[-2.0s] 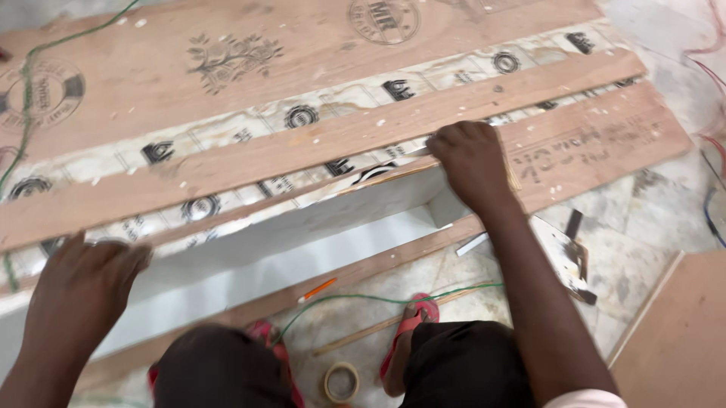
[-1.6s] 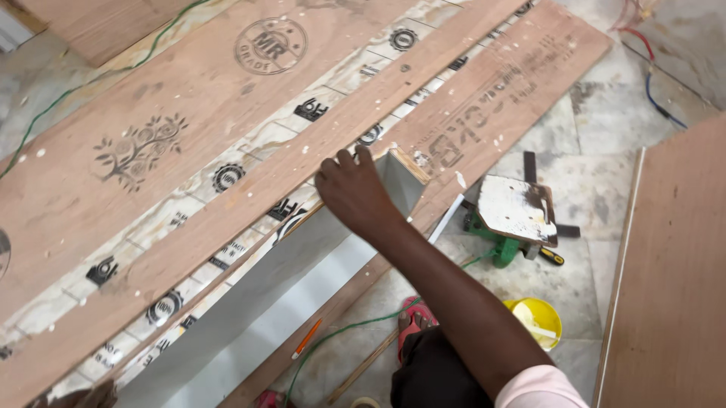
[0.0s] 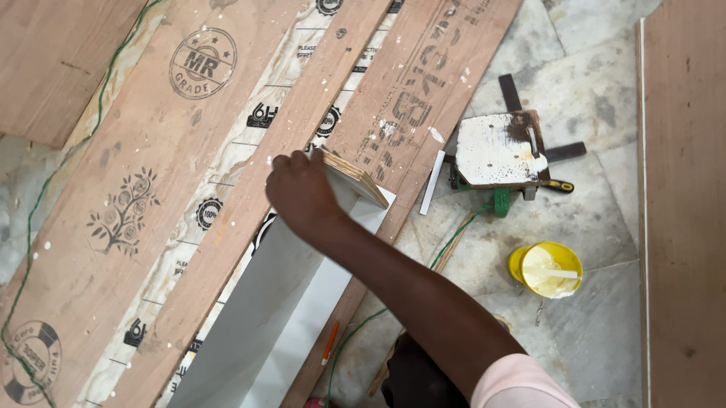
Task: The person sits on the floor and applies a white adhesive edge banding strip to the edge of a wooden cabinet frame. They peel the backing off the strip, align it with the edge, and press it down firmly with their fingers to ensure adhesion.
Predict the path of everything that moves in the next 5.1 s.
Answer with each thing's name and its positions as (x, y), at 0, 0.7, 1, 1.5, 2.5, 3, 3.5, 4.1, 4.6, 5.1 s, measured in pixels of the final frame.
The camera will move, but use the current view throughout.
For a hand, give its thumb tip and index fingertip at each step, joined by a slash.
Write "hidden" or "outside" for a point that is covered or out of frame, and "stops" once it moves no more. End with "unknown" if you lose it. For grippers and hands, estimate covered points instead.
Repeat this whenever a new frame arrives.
white printed edge banding strip: (198, 346) (170, 366) (173, 366) (167, 350) (180, 358) (187, 349) (183, 357) (189, 350) (185, 357) (182, 350)
right hand: (291, 186)/(288, 177) (333, 133)/(329, 132) (341, 130)/(334, 123) (335, 134)/(328, 117) (325, 135)/(325, 116) (332, 132)/(330, 116) (347, 134)/(332, 135) (327, 134)/(330, 137) (323, 137)/(330, 134) (323, 135)/(329, 131)

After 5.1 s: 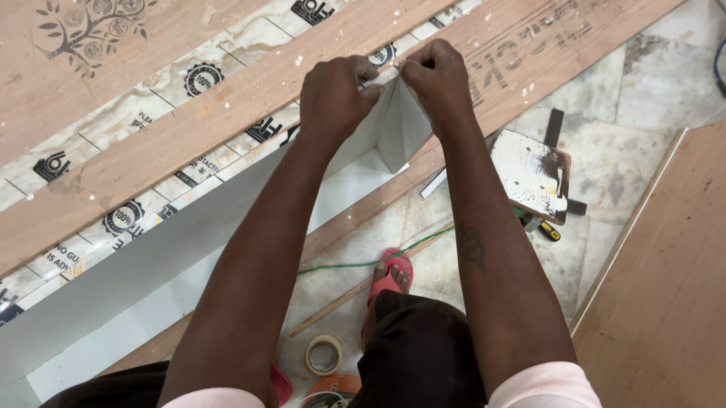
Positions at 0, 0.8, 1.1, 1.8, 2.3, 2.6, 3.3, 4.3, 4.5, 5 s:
white printed edge banding strip: (142, 227) (142, 235) (143, 232) (153, 226) (135, 246) (129, 250) (141, 242) (146, 235) (145, 234) (159, 225)
left hand: (380, 91)/(372, 77) (329, 120)/(316, 103) (325, 123)/(316, 109) (331, 118)/(320, 100) (224, 193)/(207, 176) (216, 195)/(205, 183) (214, 195)/(200, 179) (182, 216)/(172, 207) stops
right hand: (406, 68)/(413, 67) (395, 58)/(399, 51) (386, 67)/(388, 61) (351, 90)/(349, 82) (307, 114)/(302, 111) (287, 130)/(282, 125) (240, 160)/(237, 157) (213, 184)/(209, 176) (213, 184)/(207, 175) (269, 133)/(272, 124)

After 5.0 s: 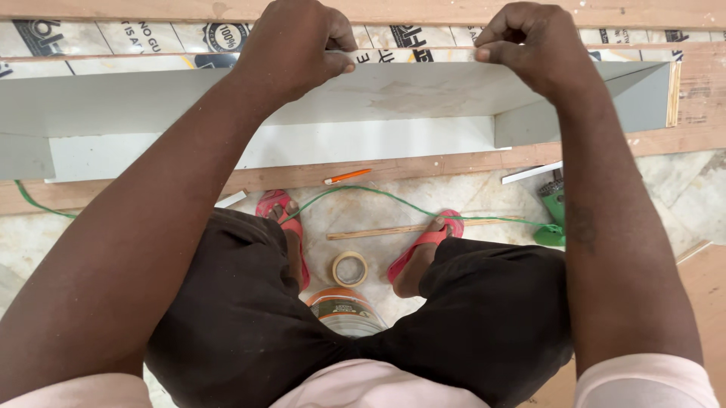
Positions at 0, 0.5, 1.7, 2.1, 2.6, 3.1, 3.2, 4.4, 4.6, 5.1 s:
white printed edge banding strip: (306, 59) (290, 61) (253, 53) (246, 51) (245, 51) (238, 51) (237, 50) (255, 66) (258, 64) (252, 55)
left hand: (351, 65)/(347, 50) (347, 69)/(342, 54) (199, 67)/(182, 43) (197, 64)/(184, 45) (196, 65)/(183, 48) (197, 62)/(180, 44) (197, 62)/(179, 44) (125, 58)/(116, 56) (123, 56)/(115, 55) (126, 52)/(115, 48)
right hand: (477, 53)/(486, 47) (420, 53)/(428, 48) (275, 58)/(287, 48) (271, 55)/(279, 44) (270, 53)/(277, 44) (243, 50)/(248, 40) (235, 51)/(241, 41) (178, 59)/(185, 46) (185, 58)/(191, 45) (153, 50)/(162, 38)

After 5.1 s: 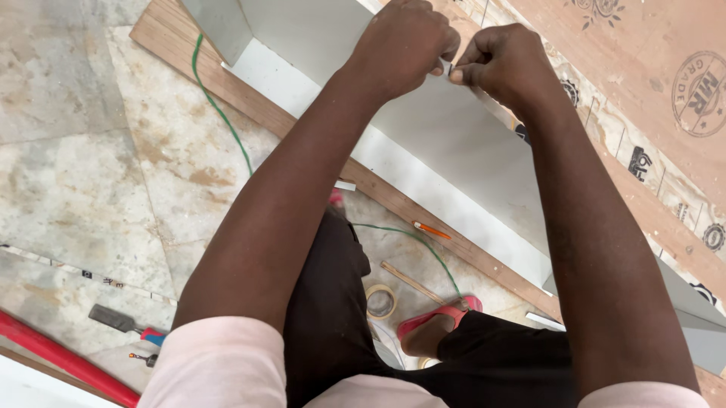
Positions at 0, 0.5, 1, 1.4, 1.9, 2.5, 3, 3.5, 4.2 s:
white printed edge banding strip: (524, 134) (529, 155) (526, 157) (525, 162) (523, 164) (517, 157) (484, 132) (485, 132) (491, 129)
left hand: (436, 64)/(436, 58) outside (369, 26)/(361, 25) (381, 29)/(365, 34) (376, 30)/(358, 37) (373, 24)/(356, 28) (362, 15)/(348, 18) outside/(329, 1) outside
right hand: (454, 77)/(467, 75) (442, 78)/(454, 72) (429, 66)/(433, 58) (424, 65)/(427, 57) (420, 65)/(426, 58) (413, 58)/(419, 56) (375, 34)/(369, 11) (373, 35)/(368, 11) (379, 35)/outside

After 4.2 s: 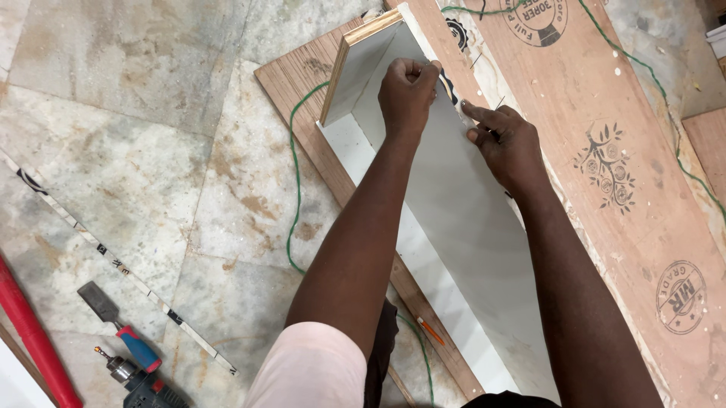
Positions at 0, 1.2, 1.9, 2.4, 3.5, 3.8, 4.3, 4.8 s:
white printed edge banding strip: (533, 232) (535, 239) (541, 244) (530, 241) (529, 221) stops
left hand: (438, 63)/(426, 74) (421, 15)/(429, 60) outside (421, 11)/(408, 15) (429, 3)/outside outside (442, 42)/outside (432, 17)/outside
right hand: (470, 136)/(463, 107) (473, 136)/(468, 107) (471, 132)/(466, 106) (457, 78)/(451, 51) (467, 63)/(436, 39) (477, 81)/(446, 56) (443, 56)/(450, 58) (435, 30)/(452, 52)

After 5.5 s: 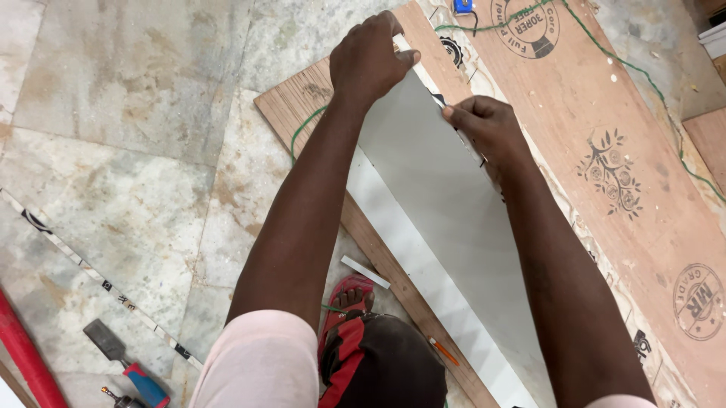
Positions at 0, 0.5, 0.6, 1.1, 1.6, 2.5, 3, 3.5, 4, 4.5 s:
white printed edge banding strip: (538, 249) (542, 258) (543, 258) (536, 252) (534, 249) (523, 252) (523, 252) (529, 265) (534, 264) (556, 264)
left hand: (415, 55)/(394, 31) (412, 53)/(394, 31) (408, 53)/(391, 29) (409, 45)/(395, 44) (403, 23)/(386, 30) (399, 26)/(385, 33) (414, 50)/(379, 29) (402, 39)/(381, 40) (364, 34)/(352, 39) (447, 91)/(433, 77)
right hand: (445, 109)/(453, 119) (465, 141)/(468, 148) (476, 157)/(479, 164) (427, 85)/(447, 105) (448, 115)/(451, 109) (428, 84)/(441, 68) (436, 40)/(435, 38) (442, 110)/(449, 93) (475, 163)/(477, 143) (512, 209)/(502, 188)

